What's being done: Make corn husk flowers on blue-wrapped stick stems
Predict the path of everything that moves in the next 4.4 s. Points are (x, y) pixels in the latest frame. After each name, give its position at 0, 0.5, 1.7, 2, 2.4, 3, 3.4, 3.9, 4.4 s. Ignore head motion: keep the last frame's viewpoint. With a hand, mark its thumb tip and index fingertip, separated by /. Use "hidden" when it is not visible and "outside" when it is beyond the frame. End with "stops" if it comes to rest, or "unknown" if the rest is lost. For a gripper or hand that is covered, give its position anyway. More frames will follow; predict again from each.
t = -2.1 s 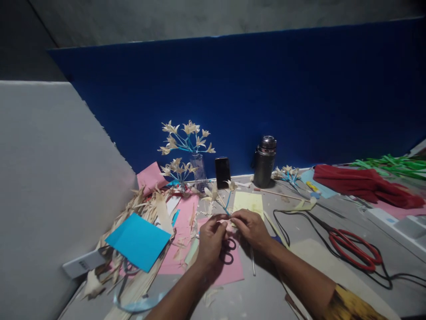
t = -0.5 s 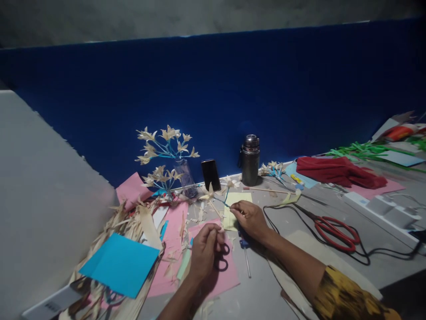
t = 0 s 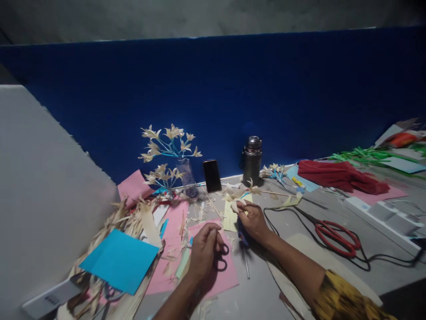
small corn husk flower sprig on blue stem: (240, 195) (251, 172) (253, 171) (256, 169) (256, 168) (259, 169) (255, 169) (258, 169) (253, 171)
left hand: (217, 229)/(221, 229) (223, 231)/(224, 231) (228, 236)/(228, 236) (228, 236)/(228, 236) (227, 235)/(228, 236) (228, 237)/(229, 237) stops
right hand: (236, 207)/(232, 211) (253, 190)/(249, 192) (260, 192)/(258, 194) (261, 190)/(259, 192) (261, 189)/(259, 191) (260, 190)/(259, 192) (259, 192)/(258, 193) stops

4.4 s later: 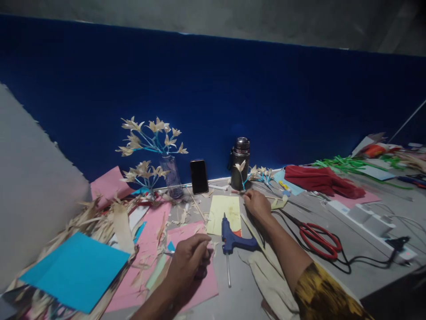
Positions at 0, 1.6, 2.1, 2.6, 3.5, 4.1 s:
long narrow corn husk strip: (253, 229) (253, 229) (253, 229) (259, 246) (246, 250) (252, 249)
left hand: (211, 241)/(212, 244) (109, 210)/(115, 216) (156, 242)/(155, 246) (159, 279)/(153, 287) (210, 198)/(209, 197) (209, 199)/(206, 199)

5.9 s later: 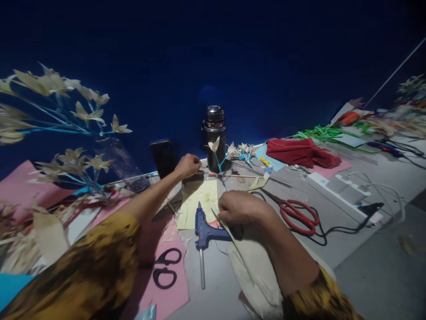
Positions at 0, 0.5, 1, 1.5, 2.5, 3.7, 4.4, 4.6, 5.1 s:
long narrow corn husk strip: (233, 240) (218, 223) (159, 260) (163, 256) (201, 213) (210, 216) stops
small corn husk piece: hidden hidden hidden hidden (175, 235) (192, 202) (181, 193) stops
left hand: (200, 167)/(201, 167) (163, 213)/(161, 213) (172, 237)/(169, 243) (178, 248)/(176, 250) (173, 233)/(174, 239) (128, 209)/(129, 220) (115, 220)/(114, 245) (108, 220)/(115, 246) (127, 223)/(135, 233)
right hand: (225, 217)/(228, 219) (235, 195)/(242, 200) (179, 244)/(187, 245) (182, 250)/(191, 251) (174, 240)/(184, 241) (195, 204)/(199, 210) (183, 189)/(185, 195) (183, 189)/(183, 193) (189, 198)/(191, 200)

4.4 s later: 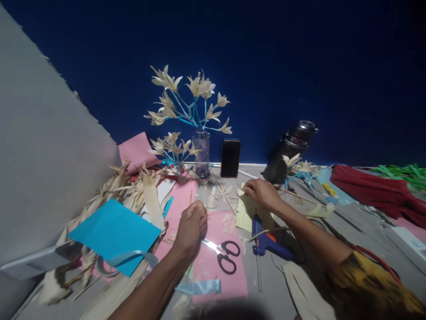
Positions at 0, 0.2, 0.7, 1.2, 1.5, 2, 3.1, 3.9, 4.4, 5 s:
small corn husk piece: (242, 191) (238, 191) (241, 191) (232, 229) (234, 228) (239, 224) (236, 226) (236, 227) (241, 194) hidden
left hand: (206, 201)/(199, 219) (200, 198)/(199, 219) (210, 205)/(212, 214) (228, 226)/(230, 230) (231, 226)/(227, 231) (229, 219)/(231, 225) (236, 227)/(229, 233) (235, 227)/(230, 234) (229, 224)/(226, 229) (226, 222)/(222, 225)
right hand: (245, 189)/(245, 194) (244, 188)/(240, 191) (246, 198)/(247, 200) (237, 225)/(246, 231) (243, 213)/(241, 225) (240, 222)/(244, 227) (241, 219)/(241, 229) (241, 219)/(243, 226) (241, 197)/(243, 204) (249, 180)/(249, 186)

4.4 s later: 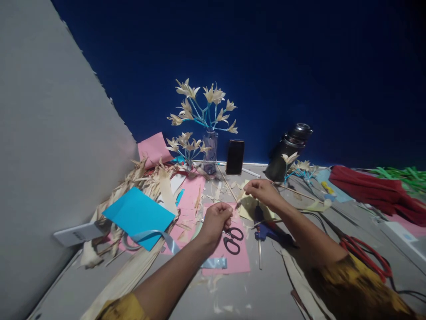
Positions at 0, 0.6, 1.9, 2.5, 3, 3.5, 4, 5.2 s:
left hand: (234, 210)/(231, 214) (232, 208)/(228, 211) (254, 267)/(257, 274) (245, 272)/(249, 283) (250, 274)/(251, 289) (243, 284)/(251, 295) (244, 288)/(251, 295) (249, 275)/(242, 289)
right hand: (245, 188)/(247, 194) (252, 175)/(252, 180) (262, 268)/(256, 281) (259, 273)/(255, 287) (260, 277)/(256, 291) (260, 276)/(259, 300) (258, 278)/(260, 305) (337, 204)/(339, 206)

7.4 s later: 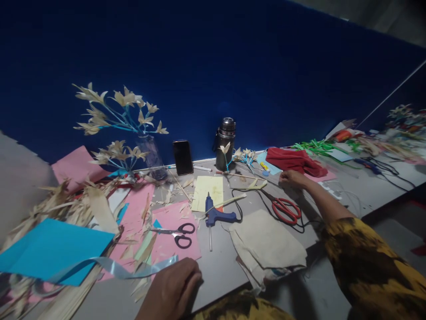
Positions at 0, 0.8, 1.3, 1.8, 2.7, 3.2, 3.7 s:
thin wire: hidden (283, 174) (295, 245) (209, 274) (190, 236) stops
left hand: (199, 272)/(194, 284) (199, 272)/(195, 283) (193, 253)/(199, 258) (183, 246)/(186, 253) (191, 225)/(190, 232) (186, 223)/(187, 223) (187, 224)/(186, 228)
right hand: (282, 182)/(282, 183) (284, 185)/(285, 181) (303, 246)/(307, 255) (219, 290)/(223, 295) (191, 241)/(192, 242) (191, 237)/(189, 237) (186, 239)/(186, 242)

